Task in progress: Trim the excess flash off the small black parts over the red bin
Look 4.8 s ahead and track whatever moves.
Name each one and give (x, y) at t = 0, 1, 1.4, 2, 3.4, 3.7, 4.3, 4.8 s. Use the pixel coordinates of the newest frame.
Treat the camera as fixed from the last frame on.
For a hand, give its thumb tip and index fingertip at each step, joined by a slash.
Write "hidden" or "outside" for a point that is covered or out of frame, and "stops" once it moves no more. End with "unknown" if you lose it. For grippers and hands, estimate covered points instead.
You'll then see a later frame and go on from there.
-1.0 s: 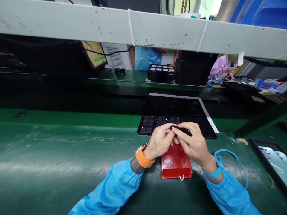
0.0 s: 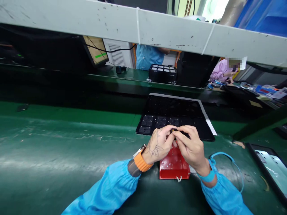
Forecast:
small black plastic part: (176, 131) (166, 121) (175, 130) (174, 131) (177, 136) stops
left hand: (175, 134)/(181, 130) (167, 121)/(167, 115) (177, 131)/(177, 128) (179, 134)/(180, 127) (180, 137)/(179, 132) (178, 135)/(182, 131) (179, 135)/(182, 132) (177, 132)/(180, 133)
right hand: (179, 136)/(173, 134) (175, 153)/(181, 158) (183, 132)/(183, 126) (186, 133)/(182, 132) (183, 135)/(180, 133) (183, 133)/(181, 135) stops

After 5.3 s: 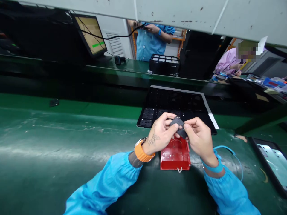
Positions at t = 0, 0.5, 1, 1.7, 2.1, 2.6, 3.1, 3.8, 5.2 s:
small black plastic part: (179, 126) (178, 132) (180, 132) (177, 133) (179, 133) (173, 125) (176, 127) (172, 125) hidden
left hand: (180, 124)/(177, 118) (178, 132)/(183, 128) (179, 135)/(184, 129) (177, 130)/(181, 128) (178, 135)/(182, 131) (173, 122)/(176, 118) (177, 126)/(180, 121) (172, 121)/(175, 117) (99, 116)/(99, 115)
right hand: (184, 124)/(184, 126) (183, 132)/(183, 134) (185, 134)/(186, 136) (183, 132)/(182, 136) (185, 135)/(185, 139) (178, 137)/(177, 143) (180, 139)/(185, 141) (178, 136)/(179, 143) (174, 101)/(176, 101)

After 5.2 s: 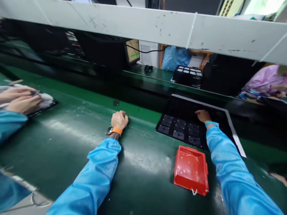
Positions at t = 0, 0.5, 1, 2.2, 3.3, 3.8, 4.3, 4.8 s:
small black plastic part: (117, 103) (136, 103) (160, 102) (219, 142) (219, 145) (220, 146) (224, 143) (220, 138)
left hand: (127, 114)/(126, 113) (119, 103)/(113, 102) (164, 104)/(161, 106) (203, 138)/(208, 130) (204, 139)/(207, 132) (203, 142)/(210, 133) (200, 130)/(198, 121) (197, 126)/(194, 117)

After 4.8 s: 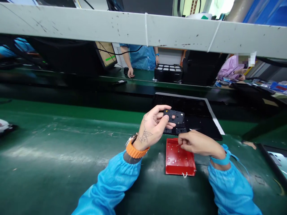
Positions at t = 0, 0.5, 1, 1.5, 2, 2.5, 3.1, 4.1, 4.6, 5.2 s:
small black plastic part: (174, 117) (178, 123) (175, 125) (174, 126) (174, 127) (166, 117) (177, 125) (173, 122) stops
left hand: (172, 116)/(170, 109) (181, 123)/(174, 119) (181, 125)/(184, 120) (179, 127)/(184, 121) (179, 127)/(183, 122) (171, 116)/(173, 112) (180, 126)/(183, 125) (179, 125)/(182, 117) (178, 125)/(181, 117) (175, 126)/(179, 120)
right hand: (185, 144)/(183, 148) (190, 121)/(187, 121) (187, 126)/(182, 125) (185, 127)/(181, 126) (186, 128)/(181, 127) (186, 130)/(189, 132) (185, 124)/(184, 124) (185, 125)/(179, 118) (184, 126)/(179, 120) (183, 126)/(177, 121)

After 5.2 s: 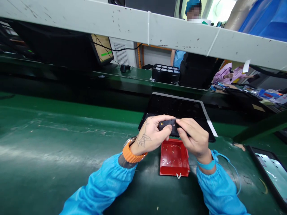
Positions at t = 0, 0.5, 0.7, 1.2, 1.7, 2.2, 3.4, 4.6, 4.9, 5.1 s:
small black plastic part: (169, 125) (177, 126) (176, 126) (175, 128) (175, 125) (176, 132) (177, 132) (175, 131) (173, 122) (170, 121)
left hand: (171, 127)/(176, 121) (177, 125)/(178, 120) (174, 124)/(177, 121) (173, 123)/(175, 123) (178, 124)/(177, 123) (174, 133)/(178, 131) (172, 133)/(177, 132) (176, 131)/(178, 132) (174, 123)/(174, 122) (172, 119)/(171, 118)
right hand: (180, 128)/(174, 122) (181, 124)/(180, 122) (181, 125)/(179, 123) (180, 127)/(178, 126) (179, 124)/(181, 127) (181, 130)/(179, 132) (181, 132)/(180, 134) (181, 130)/(182, 132) (179, 125)/(178, 125) (178, 130)/(177, 131)

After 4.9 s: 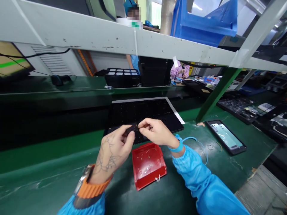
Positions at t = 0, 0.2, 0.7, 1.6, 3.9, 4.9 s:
left hand: (133, 131)/(134, 129) (129, 128)/(130, 126) (129, 132)/(132, 129) (134, 134)/(137, 131) (93, 202)/(102, 197) (142, 213)/(140, 203)
right hand: (141, 130)/(139, 131) (141, 135)/(141, 138) (140, 138)/(141, 142) (143, 142)/(143, 143) (154, 107)/(152, 106) (174, 146)/(173, 147)

